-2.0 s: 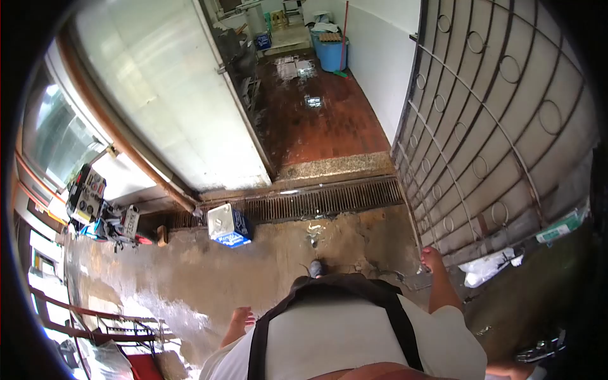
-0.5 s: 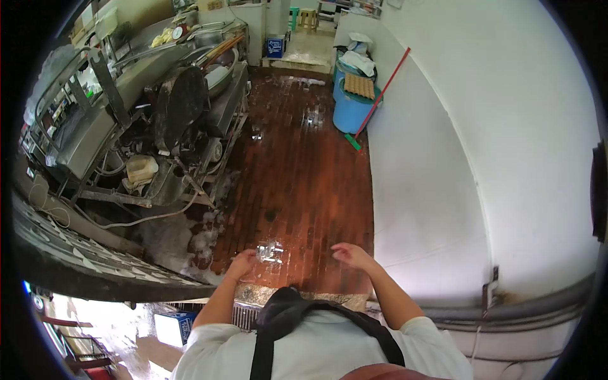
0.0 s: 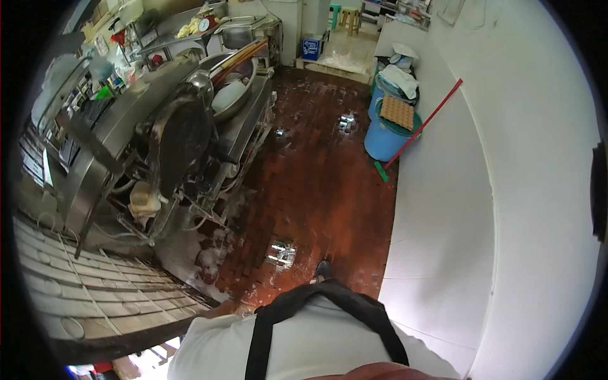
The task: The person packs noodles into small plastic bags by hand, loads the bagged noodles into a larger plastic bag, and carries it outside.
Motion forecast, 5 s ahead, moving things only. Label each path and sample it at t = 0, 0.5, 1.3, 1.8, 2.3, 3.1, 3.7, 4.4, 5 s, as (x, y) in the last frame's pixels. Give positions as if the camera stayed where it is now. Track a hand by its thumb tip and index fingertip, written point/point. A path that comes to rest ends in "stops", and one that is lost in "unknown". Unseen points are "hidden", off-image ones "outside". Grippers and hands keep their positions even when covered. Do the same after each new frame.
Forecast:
left hand: (243, 300)/(240, 298) (265, 196)/(265, 197) (288, 83)/(287, 86) (298, 49)/(297, 51) (295, 32)/(294, 34) (246, 32)/(244, 35) (212, 38)/(210, 43) (161, 49)/(160, 52) (136, 61)/(135, 64)
right hand: (385, 321)/(384, 324) (371, 153)/(371, 153) (369, 114)/(370, 115) (334, 42)/(334, 43) (324, 25)/(324, 27) (261, 20)/(258, 22) (211, 27)/(209, 30) (165, 33)/(163, 35) (131, 43)/(130, 45)

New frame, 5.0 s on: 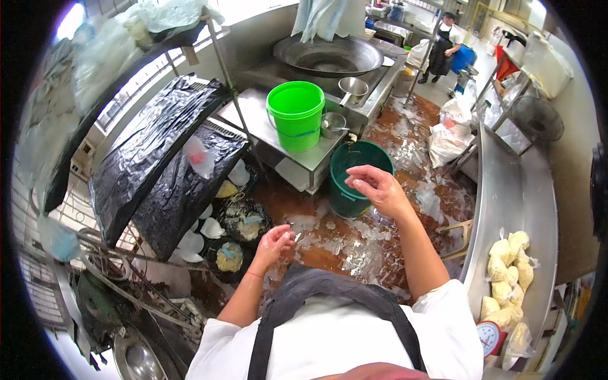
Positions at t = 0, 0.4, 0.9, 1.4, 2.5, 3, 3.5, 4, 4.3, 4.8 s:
large white plastic bag: hidden hidden (334, 14) (344, 15) (449, 186) (482, 228) (502, 214) (494, 194) (485, 164) (464, 142)
left hand: (288, 232)/(289, 226) (300, 63)/(294, 53) (305, 33)/(303, 37) (319, 39)/(309, 33) (460, 193)/(459, 198) (494, 219)/(499, 220) (506, 212)/(512, 213) (501, 182)/(500, 179) (490, 156)/(489, 153) (474, 129)/(469, 133)
right hand: (355, 183)/(351, 174) (320, 53)/(324, 52) (322, 30)/(325, 31) (345, 36)/(354, 40) (459, 212)/(463, 206) (494, 240)/(483, 237) (521, 223)/(511, 222) (513, 207)/(508, 206) (513, 173)/(509, 177) (477, 146)/(473, 146)

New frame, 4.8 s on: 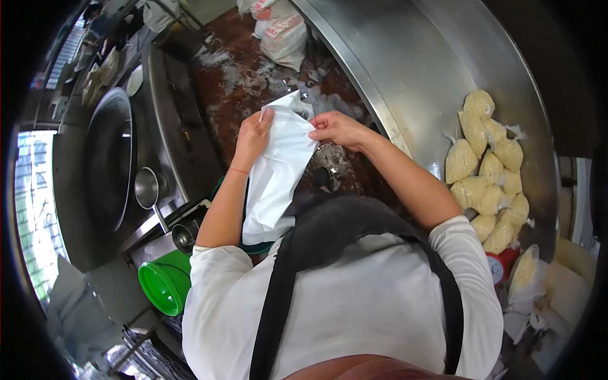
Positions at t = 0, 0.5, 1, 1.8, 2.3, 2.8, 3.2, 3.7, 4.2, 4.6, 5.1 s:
large white plastic bag: (279, 166) (295, 127) (320, 120) (333, 120) (339, 136) (322, 154) (363, 109) (432, 121) (444, 157) (433, 146) (473, 156)
small bag of yellow noodles: (461, 160) (461, 160) (461, 160) (461, 160) (461, 160) (461, 160) (463, 167) (502, 177) (467, 144) (461, 158) (461, 158)
left hand: (273, 110)/(274, 117) (298, 92)/(296, 99) (318, 83)/(310, 85) (289, 102)/(293, 99) (316, 103)/(318, 92) (292, 133)/(291, 135) (360, 64)/(354, 65) (432, 70)/(423, 71) (443, 111)/(438, 112) (412, 108)/(409, 109) (476, 112)/(474, 116)
right hand: (308, 135)/(303, 132) (321, 122)/(316, 113) (335, 119)/(337, 105) (379, 129)/(381, 132) (353, 105)/(355, 95) (450, 141)/(455, 132) (456, 146)/(455, 144) (527, 190)/(516, 190) (495, 156)/(490, 153) (474, 187)/(487, 197) (475, 194)/(470, 194)

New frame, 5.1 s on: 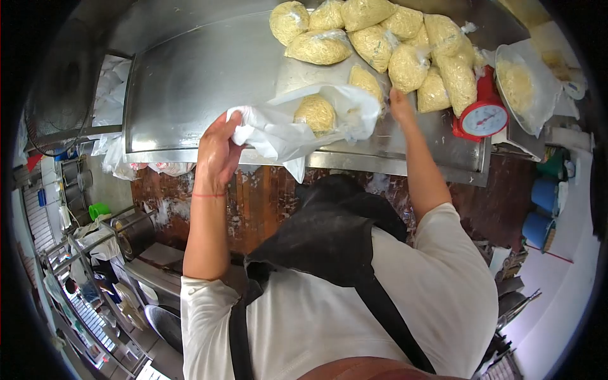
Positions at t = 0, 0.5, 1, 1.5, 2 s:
large white plastic bag: (295, 128) (267, 132) (258, 139) (254, 132) (237, 148)
small bag of yellow noodles: (367, 85) (359, 98) (267, 95) (257, 120) (257, 120)
small bag of yellow noodles: (318, 47) (318, 47) (318, 47) (315, 56) (288, 74)
left hand: (233, 109)/(244, 105) (219, 107)/(228, 108) (213, 104)/(217, 88) (224, 175)/(224, 170) (168, 128)/(195, 108)
right hand: (383, 89)/(383, 90) (372, 80)/(368, 89) (287, 128)/(293, 124) (317, 56)/(326, 54) (280, 95)/(286, 99)

